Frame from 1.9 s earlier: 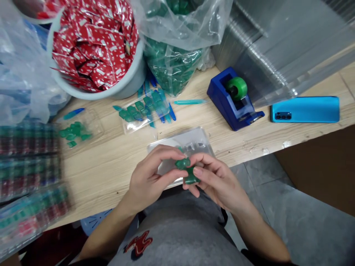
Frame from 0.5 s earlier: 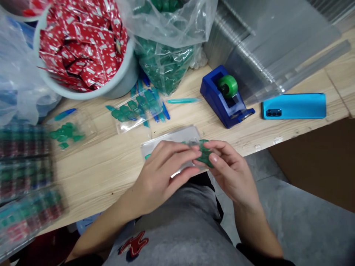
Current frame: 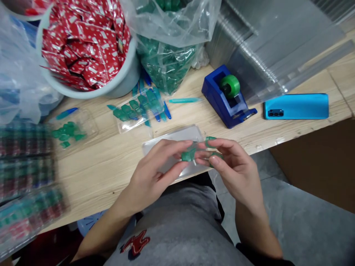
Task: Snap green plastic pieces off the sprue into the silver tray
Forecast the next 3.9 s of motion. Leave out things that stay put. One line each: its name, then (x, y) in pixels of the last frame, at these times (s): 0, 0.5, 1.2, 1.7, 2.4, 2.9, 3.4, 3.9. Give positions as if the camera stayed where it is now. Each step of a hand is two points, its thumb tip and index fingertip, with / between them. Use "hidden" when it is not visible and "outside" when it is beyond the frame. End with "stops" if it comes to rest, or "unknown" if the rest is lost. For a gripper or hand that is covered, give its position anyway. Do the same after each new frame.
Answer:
clear plastic blister tray: (175, 148) (175, 148) (175, 148) (178, 153) (167, 158) (162, 164) (133, 110) (135, 114)
green plastic piece: hidden hidden hidden (193, 141) (193, 141) (185, 145) (151, 97) (138, 96)
green plastic piece: (189, 154) (192, 141) (195, 142) (202, 137) (202, 137) (196, 143) (162, 92) (145, 91)
green plastic piece: (214, 154) (228, 152) (231, 154) (219, 156) (207, 159) (205, 171) hidden hidden
left hand: (186, 161)/(195, 148) (199, 147)/(201, 140) (199, 151)/(201, 141) (178, 174)/(176, 180) (166, 179)/(168, 182) (161, 187)/(163, 193) (127, 140)/(134, 141) (128, 129)/(132, 124)
right hand: (209, 155)/(209, 144) (227, 149)/(227, 141) (231, 148)/(231, 147) (207, 145)/(206, 140) (200, 151)/(200, 145) (202, 164)/(202, 166) (166, 109)/(170, 118) (170, 108)/(163, 98)

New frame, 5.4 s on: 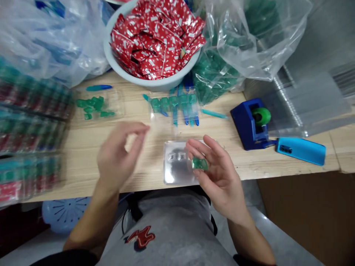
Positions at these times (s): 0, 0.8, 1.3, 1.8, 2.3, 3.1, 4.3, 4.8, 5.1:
green plastic piece: (200, 164) (169, 157) (171, 155) (172, 156) (172, 159) hidden (172, 156) stops
handful of green plastic pieces: hidden hidden hidden hidden hidden (214, 156) (205, 183) (203, 184) (202, 182)
left hand: (141, 132)/(146, 126) (168, 162)/(172, 153) (173, 159)/(175, 151) (173, 160)/(176, 153) (173, 160)/(177, 153) (196, 159)/(204, 149) (181, 181)/(199, 173) (182, 188)/(191, 178) (184, 186)/(192, 181)

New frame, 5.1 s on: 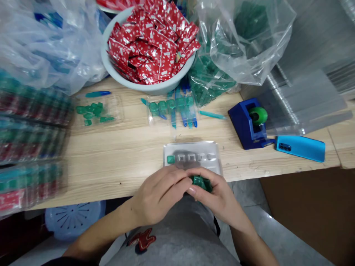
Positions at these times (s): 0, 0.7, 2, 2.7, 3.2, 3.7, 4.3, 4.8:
handful of green plastic pieces: (201, 183) (200, 169) (210, 177) (212, 182) (238, 181) (246, 168) (247, 169) (233, 170)
green plastic piece: hidden hidden (194, 173) (190, 167) (165, 153) (193, 159) (187, 160) (193, 158)
left hand: (183, 188)/(191, 183) (154, 169)/(164, 160) (198, 176)/(195, 173) (186, 166)/(188, 161) (166, 151)/(163, 149) (192, 164)/(196, 159) (189, 163)/(191, 158) (192, 163)/(193, 160)
right hand: (184, 187)/(180, 177) (190, 167)/(186, 156) (194, 178)/(195, 170) (194, 175)/(194, 175) (222, 170)/(224, 176) (232, 159)/(231, 153) (232, 160)/(233, 155) (220, 164)/(218, 159)

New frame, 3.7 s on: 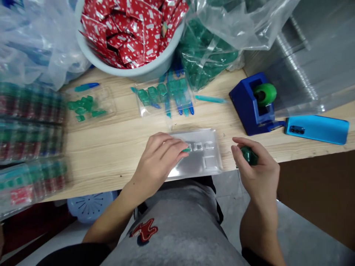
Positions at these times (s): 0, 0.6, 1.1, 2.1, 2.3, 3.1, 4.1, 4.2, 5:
handful of green plastic pieces: (248, 155) (249, 156) (233, 159) (223, 164) (220, 165) (213, 167) (239, 161) (237, 163) (233, 173)
green plastic piece: hidden hidden hidden (206, 161) (202, 159) (192, 163) (203, 149) (200, 147) (200, 147)
green plastic piece: hidden hidden hidden hidden hidden hidden (232, 147) (227, 151) (214, 169)
left hand: (186, 154)/(189, 149) (183, 154)/(186, 147) (187, 153)/(188, 150) (203, 166)/(213, 153) (198, 162)/(205, 154) (189, 163)/(184, 166) (206, 152)/(210, 147) (208, 153)/(213, 146) (204, 167)/(210, 167)
right hand: (232, 146)/(231, 140) (232, 147)/(233, 141) (217, 152)/(215, 148) (213, 156)/(207, 145) (206, 160)/(203, 150) (195, 164)/(200, 159) (229, 156)/(229, 144) (224, 159)/(222, 146) (210, 172)/(209, 161)

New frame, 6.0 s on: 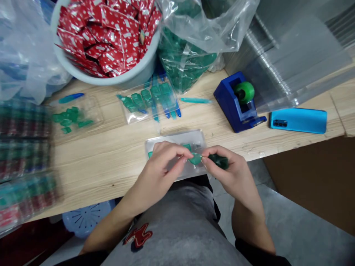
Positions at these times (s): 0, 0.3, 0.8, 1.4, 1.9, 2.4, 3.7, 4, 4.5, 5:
clear plastic blister tray: (177, 155) (177, 155) (177, 155) (177, 155) (177, 156) (177, 157) (131, 96) (125, 98) stops
green plastic piece: (151, 155) (151, 155) (151, 155) (151, 155) (151, 155) (151, 157) (117, 96) stops
handful of green plastic pieces: (219, 160) (215, 153) (218, 139) (212, 149) (223, 152) (223, 156) (199, 101) (182, 157) (180, 173) (183, 173)
green plastic piece: hidden hidden hidden hidden (165, 152) (163, 153) (128, 92) stops
green plastic piece: (175, 150) (175, 150) (175, 150) (175, 150) (175, 150) (174, 151) (138, 88) stops
green plastic piece: (187, 148) (187, 148) (187, 148) (187, 148) (187, 148) (186, 149) (148, 84) stops
green plastic piece: (195, 158) (196, 151) (198, 145) (197, 146) (197, 146) (196, 146) (159, 81) stops
green plastic piece: hidden hidden hidden hidden hidden hidden hidden hidden (164, 166) (149, 173)
left hand: (185, 156)/(192, 157) (188, 151)/(195, 149) (196, 148)/(198, 146) (184, 150)/(186, 135) (172, 177)/(173, 180) (169, 178)/(172, 181) (141, 122)/(143, 115) (172, 162)/(172, 144) (170, 170)/(175, 155) (155, 171)/(158, 164)
right hand: (202, 157)/(201, 160) (203, 150)/(201, 152) (203, 137)/(200, 138) (198, 151)/(194, 143) (205, 150)/(208, 135) (204, 153)/(207, 140) (183, 99)/(179, 81) (165, 156)/(156, 120) (164, 171)/(153, 142) (159, 178)/(161, 170)

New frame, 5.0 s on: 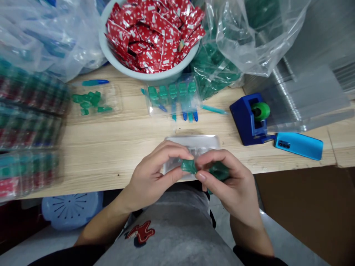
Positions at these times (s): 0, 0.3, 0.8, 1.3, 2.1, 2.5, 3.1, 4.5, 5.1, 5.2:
handful of green plastic pieces: (218, 171) (217, 175) (213, 169) (205, 166) (218, 167) (208, 163) (208, 169) (216, 164) (212, 170) (212, 172)
green plastic piece: (189, 166) (190, 167) (193, 167) (184, 163) (171, 153) (172, 152) hidden hidden hidden hidden
green plastic piece: hidden hidden hidden hidden hidden hidden (194, 159) (182, 152) (184, 150) hidden
left hand: (187, 166)/(194, 160) (187, 167)/(198, 157) (185, 166)/(198, 158) (174, 164)/(179, 164) (173, 156)/(179, 152) (181, 162)/(191, 155) (189, 160)/(195, 160) (184, 156)/(187, 148) (202, 161)/(206, 149) (207, 167)/(207, 150)
right hand: (194, 172)/(196, 166) (196, 170)/(195, 172) (198, 163)/(199, 168) (191, 161)/(191, 164) (218, 151)/(207, 152) (217, 145)/(195, 142) (190, 166)/(195, 147) (221, 143)/(205, 145) (224, 153)/(198, 138) (221, 156)/(203, 137)

